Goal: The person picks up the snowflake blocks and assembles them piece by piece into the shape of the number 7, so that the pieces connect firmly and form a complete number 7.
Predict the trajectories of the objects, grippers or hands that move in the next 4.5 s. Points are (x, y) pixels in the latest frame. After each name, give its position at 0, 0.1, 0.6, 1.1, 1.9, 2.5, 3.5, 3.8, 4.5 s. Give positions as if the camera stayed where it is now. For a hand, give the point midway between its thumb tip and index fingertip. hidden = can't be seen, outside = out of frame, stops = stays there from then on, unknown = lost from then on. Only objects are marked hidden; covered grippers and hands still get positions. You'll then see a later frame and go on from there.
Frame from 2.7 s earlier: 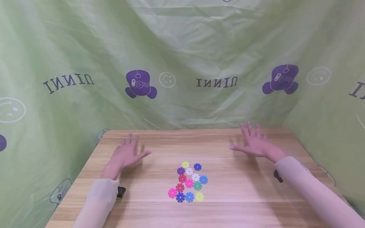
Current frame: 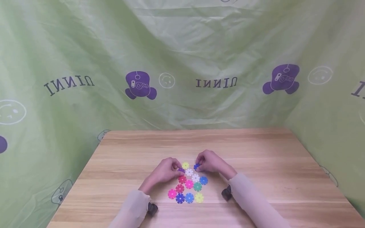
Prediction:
dark blue snowflake block: (197, 167) (197, 167) (198, 167) (193, 165) (191, 166) (190, 167) (201, 159) (203, 156) (203, 157)
purple snowflake block: (181, 170) (181, 170) (181, 171) (185, 169) (185, 168) (187, 169) (195, 160) stops
left hand: (183, 173) (182, 174) (181, 174) (184, 170) stops
right hand: (197, 170) (197, 170) (198, 170) (196, 167) (193, 170) (192, 169) (203, 162) (206, 159) (205, 160)

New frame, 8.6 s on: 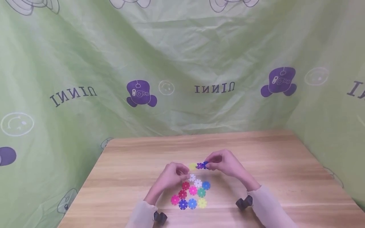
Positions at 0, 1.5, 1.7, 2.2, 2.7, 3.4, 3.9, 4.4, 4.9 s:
white snowflake block: (192, 178) (187, 168) (185, 167) (183, 167) (184, 166) (186, 166) (185, 165) (188, 168) (187, 165)
left hand: (190, 176) (186, 170) (183, 167) (181, 166) (183, 165) (185, 165) (184, 164) (189, 174) (186, 189)

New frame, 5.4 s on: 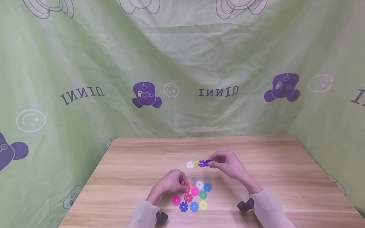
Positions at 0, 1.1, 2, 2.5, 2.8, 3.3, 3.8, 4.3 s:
dark blue snowflake block: (208, 162) (209, 161) (209, 161) (210, 160) (210, 161) (208, 162) (208, 162) (207, 172)
red snowflake block: (187, 187) (184, 167) (185, 164) stops
left hand: (188, 191) (184, 169) (185, 166) (186, 166) (187, 167) (187, 166) (186, 162) (185, 162)
right hand: (209, 164) (210, 164) (211, 162) (211, 162) (211, 162) (209, 162) (209, 163) (207, 173)

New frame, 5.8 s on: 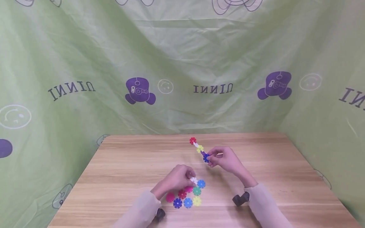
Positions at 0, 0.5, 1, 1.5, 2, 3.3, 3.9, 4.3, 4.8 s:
dark blue snowflake block: (206, 158) (207, 157) (206, 158) (204, 157) (202, 158) (199, 162) (200, 160) (202, 159) (205, 156)
purple snowflake block: (203, 153) (203, 153) (203, 154) (201, 153) (199, 153) (197, 157) (198, 156) (200, 154) (203, 151)
yellow snowflake block: (200, 149) (201, 148) (200, 150) (198, 148) (196, 149) (193, 152) (195, 151) (197, 149) (200, 146)
white snowflake block: (194, 181) (194, 180) (194, 180) (192, 167) (191, 164) (194, 164) (195, 163) (197, 162) (200, 159)
left hand: (196, 184) (196, 185) (196, 182) (193, 169) (192, 165) (195, 168) (198, 167) (194, 176) (204, 186)
right hand: (209, 158) (209, 158) (209, 158) (207, 158) (203, 159) (201, 163) (203, 161) (204, 159) (208, 157)

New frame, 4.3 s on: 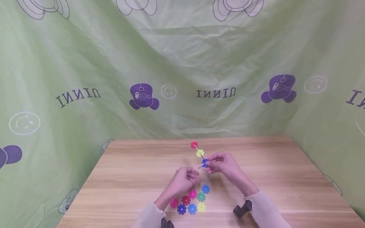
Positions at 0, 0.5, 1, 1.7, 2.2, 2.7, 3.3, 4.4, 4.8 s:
yellow snowflake block: (200, 153) (204, 150) (204, 149) (206, 148) (205, 149) (204, 150) (202, 152) (202, 154) (201, 154)
white snowflake block: (197, 149) (201, 146) (202, 145) (203, 144) (202, 145) (201, 146) (200, 147) (198, 149) (197, 150)
red snowflake block: (194, 145) (198, 142) (199, 141) (200, 140) (200, 141) (199, 142) (197, 143) stops
light blue snowflake block: (205, 189) (207, 189) (207, 189) (207, 181) (199, 171) stops
left hand: (198, 181) (208, 191) (207, 193) (208, 185) (198, 172) stops

